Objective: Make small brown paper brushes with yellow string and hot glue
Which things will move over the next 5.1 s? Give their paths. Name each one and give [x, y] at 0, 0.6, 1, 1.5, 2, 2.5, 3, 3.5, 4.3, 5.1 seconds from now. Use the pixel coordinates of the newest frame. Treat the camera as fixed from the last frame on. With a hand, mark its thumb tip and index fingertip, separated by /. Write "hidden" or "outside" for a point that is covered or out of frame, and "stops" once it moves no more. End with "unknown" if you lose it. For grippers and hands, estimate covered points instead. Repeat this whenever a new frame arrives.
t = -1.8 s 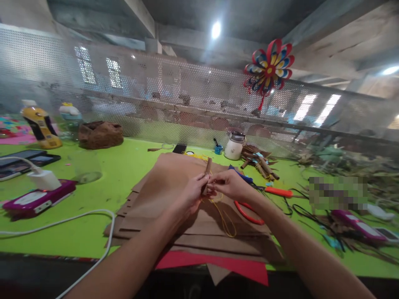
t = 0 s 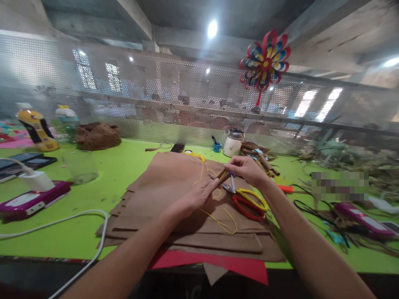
folded brown paper bundle: [219, 179] [208, 167] [198, 162] [189, 162] [195, 164] [195, 165] [195, 166] [202, 175] stops
yellow string: [218, 220] [216, 220] [204, 213] [202, 205] [203, 210] [200, 210] [203, 211] [211, 217] [216, 220] [214, 219]
left hand: [219, 181]/[224, 192] [210, 170]/[218, 177] [198, 165]/[203, 172] [190, 163]/[196, 167] [195, 166]/[199, 166] unknown
right hand: [225, 167]/[230, 171] [218, 167]/[217, 173] [205, 185]/[203, 188] [202, 188]/[198, 189] [199, 187]/[200, 190] [195, 201]/[198, 207] [206, 192]/[208, 199] [203, 160]/[206, 160] [233, 166]/[233, 171] [240, 174]/[237, 170]

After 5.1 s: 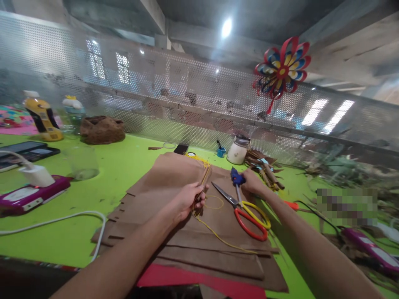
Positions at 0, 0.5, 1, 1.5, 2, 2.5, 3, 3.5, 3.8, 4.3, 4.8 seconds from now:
blue hot glue gun: [238, 178] [255, 171] [260, 173] [255, 175] [249, 179] [241, 178] [243, 177] [242, 178] [240, 179] [244, 180] [234, 188]
right hand: [244, 184]/[241, 179] [256, 173]/[248, 173] [261, 174]/[252, 174] [251, 177]/[246, 184] [246, 183]/[245, 191] [238, 182]/[241, 189] [239, 182]/[243, 189] [240, 182]/[243, 188] [238, 182]/[242, 189] [240, 184]/[237, 189] [232, 194]/[232, 202]

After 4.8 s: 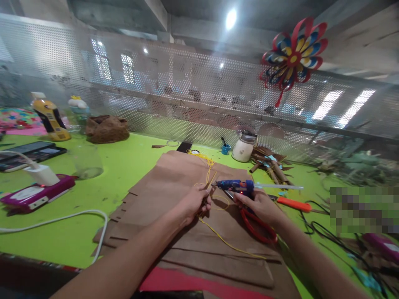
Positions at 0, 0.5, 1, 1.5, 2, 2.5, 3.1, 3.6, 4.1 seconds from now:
blue hot glue gun: [239, 188] [245, 180] [251, 178] [246, 181] [244, 184] [251, 178] [251, 178] [242, 185] [248, 179]
right hand: [237, 195]/[237, 203] [243, 187]/[242, 197] [247, 184]/[247, 192] [244, 188]/[240, 193] [242, 190]/[243, 201] [248, 185]/[249, 194] [248, 184]/[243, 188] [241, 192]/[237, 198] [245, 187]/[240, 189]

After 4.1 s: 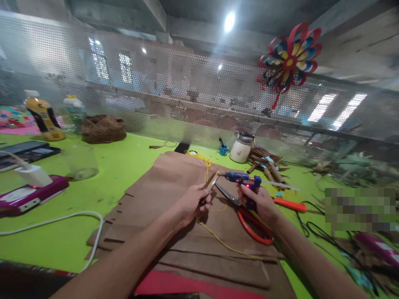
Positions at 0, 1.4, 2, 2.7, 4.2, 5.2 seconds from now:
folded brown paper bundle: [209, 188] [208, 187] [209, 187] [210, 190] [212, 188] [219, 190]
blue hot glue gun: [245, 180] [239, 188] [239, 190] [241, 188] [244, 173] [248, 178]
left hand: [212, 191]/[215, 191] [208, 191]/[213, 190] [208, 196]/[214, 193] [213, 200]/[216, 193] [213, 203]/[216, 200] [214, 206]/[223, 192]
right hand: [243, 188]/[238, 190] [238, 195]/[242, 207] [239, 198]/[244, 209] [241, 197]/[245, 207] [241, 179]/[243, 178] [218, 183]/[226, 168]

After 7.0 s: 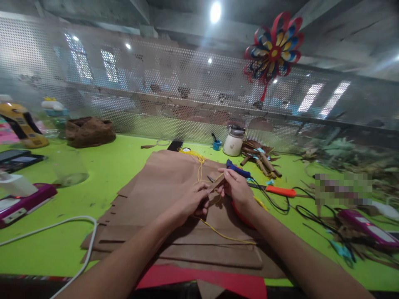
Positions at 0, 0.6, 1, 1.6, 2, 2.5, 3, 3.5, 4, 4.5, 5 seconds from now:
folded brown paper bundle: [214, 184] [214, 185] [214, 182] [211, 182] [211, 182] [211, 183] [211, 182] [211, 184] [210, 188] [209, 190] [209, 192]
left hand: [213, 191]/[215, 194] [214, 192]/[214, 195] [211, 190]/[212, 192] [206, 192]/[211, 187] [208, 193]/[212, 184] [210, 193]/[214, 180] [211, 192]/[215, 181] [214, 192]/[217, 185] [216, 194]/[218, 193] stops
right hand: [223, 172]/[218, 171] [221, 177]/[221, 166] [228, 169]/[224, 168] [220, 178]/[224, 168] [219, 180]/[224, 167] [220, 179]/[224, 166] [220, 180]/[224, 166] [218, 180]/[222, 168] [216, 182]/[220, 169] [215, 185]/[218, 171] [216, 188]/[217, 171]

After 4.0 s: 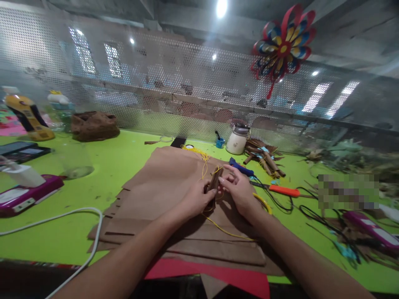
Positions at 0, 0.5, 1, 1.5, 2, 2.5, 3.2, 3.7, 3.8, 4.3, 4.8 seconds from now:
right hand: [220, 178]/[224, 166] [220, 181]/[222, 168] [220, 185]/[221, 168] [219, 187]/[222, 167] [216, 186]/[219, 166] [213, 186]/[218, 167] [214, 193]/[219, 168] [215, 192]/[217, 169] stops

